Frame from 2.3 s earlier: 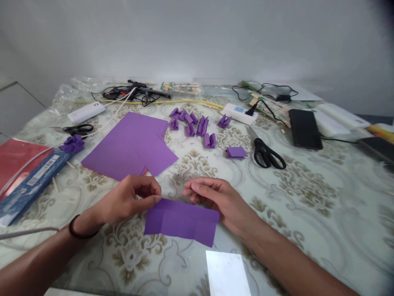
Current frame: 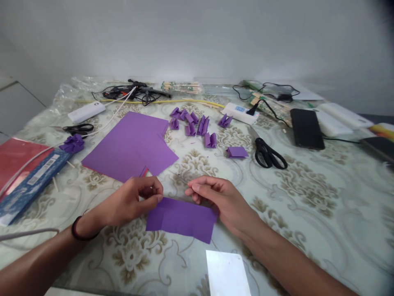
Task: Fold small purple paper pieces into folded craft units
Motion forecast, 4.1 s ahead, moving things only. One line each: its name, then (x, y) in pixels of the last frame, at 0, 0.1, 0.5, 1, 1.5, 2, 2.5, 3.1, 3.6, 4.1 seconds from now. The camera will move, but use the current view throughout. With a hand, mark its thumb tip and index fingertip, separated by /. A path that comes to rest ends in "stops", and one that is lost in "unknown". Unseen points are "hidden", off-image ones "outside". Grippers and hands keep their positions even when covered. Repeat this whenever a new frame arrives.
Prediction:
purple paper strip: (181, 219) (180, 216) (180, 211) (178, 207) (179, 220) (171, 220) (162, 202) (171, 225) (171, 229) (172, 230)
left hand: (162, 197)/(157, 202) (162, 194)/(157, 200) (160, 185)/(156, 194) (159, 183)/(155, 192) (169, 199)/(167, 203) (165, 198)/(164, 205) (156, 183)/(154, 189) (167, 203)/(169, 209) (165, 212)/(170, 216) (171, 212)/(174, 218)
right hand: (190, 184)/(188, 186) (191, 184)/(188, 186) (192, 180)/(185, 181) (185, 189)/(183, 194) (181, 200)/(181, 206) (183, 202)/(184, 208) (193, 186)/(194, 191) (183, 208)/(183, 214) (181, 213)/(183, 218) (181, 215)/(182, 220)

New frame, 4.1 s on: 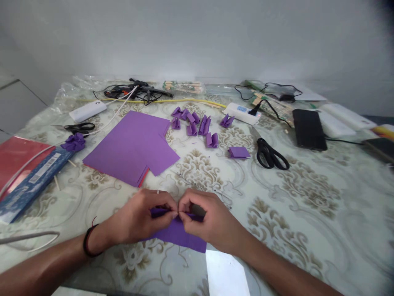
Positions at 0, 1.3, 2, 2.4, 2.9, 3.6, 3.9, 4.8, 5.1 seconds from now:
purple paper strip: (174, 230) (174, 219) (176, 214) (182, 204) (176, 213) (176, 219) (174, 212) (170, 193) (169, 192)
left hand: (172, 212)/(176, 218) (171, 205)/(173, 210) (160, 202)/(162, 206) (152, 186)/(152, 190) (169, 200)/(169, 200) (169, 203)/(168, 212) (164, 195)/(164, 204) (158, 177)/(159, 183) (155, 173)/(160, 170)
right hand: (183, 215)/(184, 220) (182, 208)/(182, 214) (188, 203)/(188, 212) (192, 193)/(194, 201) (186, 199)/(186, 207) (187, 206)/(187, 213) (191, 200)/(191, 206) (192, 188)/(186, 175) (192, 188)/(185, 166)

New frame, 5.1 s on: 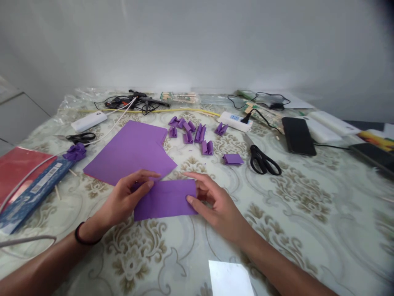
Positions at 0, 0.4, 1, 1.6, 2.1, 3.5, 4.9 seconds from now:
purple paper strip: (166, 199) (167, 194) (186, 193) (176, 210) (172, 189) (172, 195) (173, 202)
left hand: (153, 181)/(159, 178) (149, 182)/(156, 186) (166, 214)/(178, 192) (161, 194)/(159, 174) (158, 186)/(153, 187) (155, 187)/(162, 189) (162, 197)/(169, 191)
right hand: (189, 195)/(181, 174) (182, 206)/(174, 183) (192, 186)/(201, 162) (180, 211)/(185, 215) (186, 192)/(187, 193) (194, 193)/(186, 189) (181, 200)/(176, 191)

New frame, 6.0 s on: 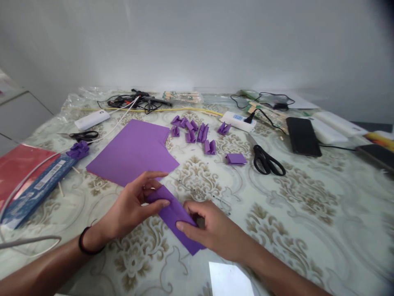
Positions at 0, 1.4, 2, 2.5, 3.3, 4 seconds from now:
purple paper strip: (174, 216) (169, 211) (170, 213) (170, 216) (170, 222) (170, 230)
left hand: (168, 201)/(168, 175) (175, 207)/(173, 218) (178, 214)/(178, 220) (178, 214)/(176, 222) (178, 214)/(178, 224) (180, 213)/(175, 229)
right hand: (177, 224)/(191, 230) (175, 218)/(183, 224) (172, 214)/(183, 223) (175, 206)/(186, 219) (175, 208)/(186, 219) (173, 211)/(187, 222)

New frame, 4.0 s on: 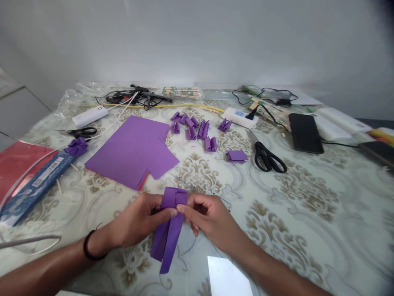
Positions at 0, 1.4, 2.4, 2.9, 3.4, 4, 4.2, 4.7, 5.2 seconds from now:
purple paper strip: (169, 227) (169, 230) (175, 201) (176, 201) (175, 203) (171, 219) (171, 217) stops
right hand: (172, 209)/(186, 219) (172, 211)/(184, 216) (182, 201)/(180, 192) (183, 198)/(178, 190) (182, 200)/(176, 192) (176, 209)/(168, 205) (181, 201)/(171, 200) stops

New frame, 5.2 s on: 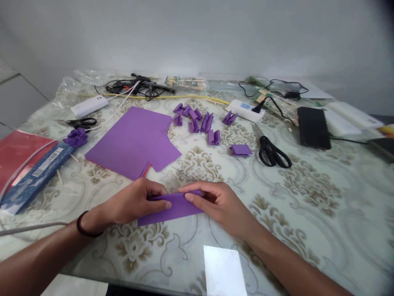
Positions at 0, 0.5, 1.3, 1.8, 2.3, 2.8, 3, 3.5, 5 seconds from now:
purple paper strip: (172, 207) (172, 209) (164, 215) (165, 217) (170, 217) (172, 217) (173, 214) (171, 220) (178, 217)
left hand: (171, 204)/(162, 212) (169, 206)/(162, 214) (166, 213)/(152, 218) (166, 215)/(151, 218) (170, 213)/(162, 221) (170, 212)/(163, 221) (171, 211)/(160, 219) (171, 207)/(170, 216) (174, 206)/(173, 215)
right hand: (183, 195)/(175, 193) (180, 200)/(174, 197) (184, 204)/(186, 210) (186, 199)/(186, 199) (176, 214)/(180, 220) (178, 213)/(189, 225) (178, 211)/(190, 222) (177, 215)/(193, 225) (178, 205)/(180, 211)

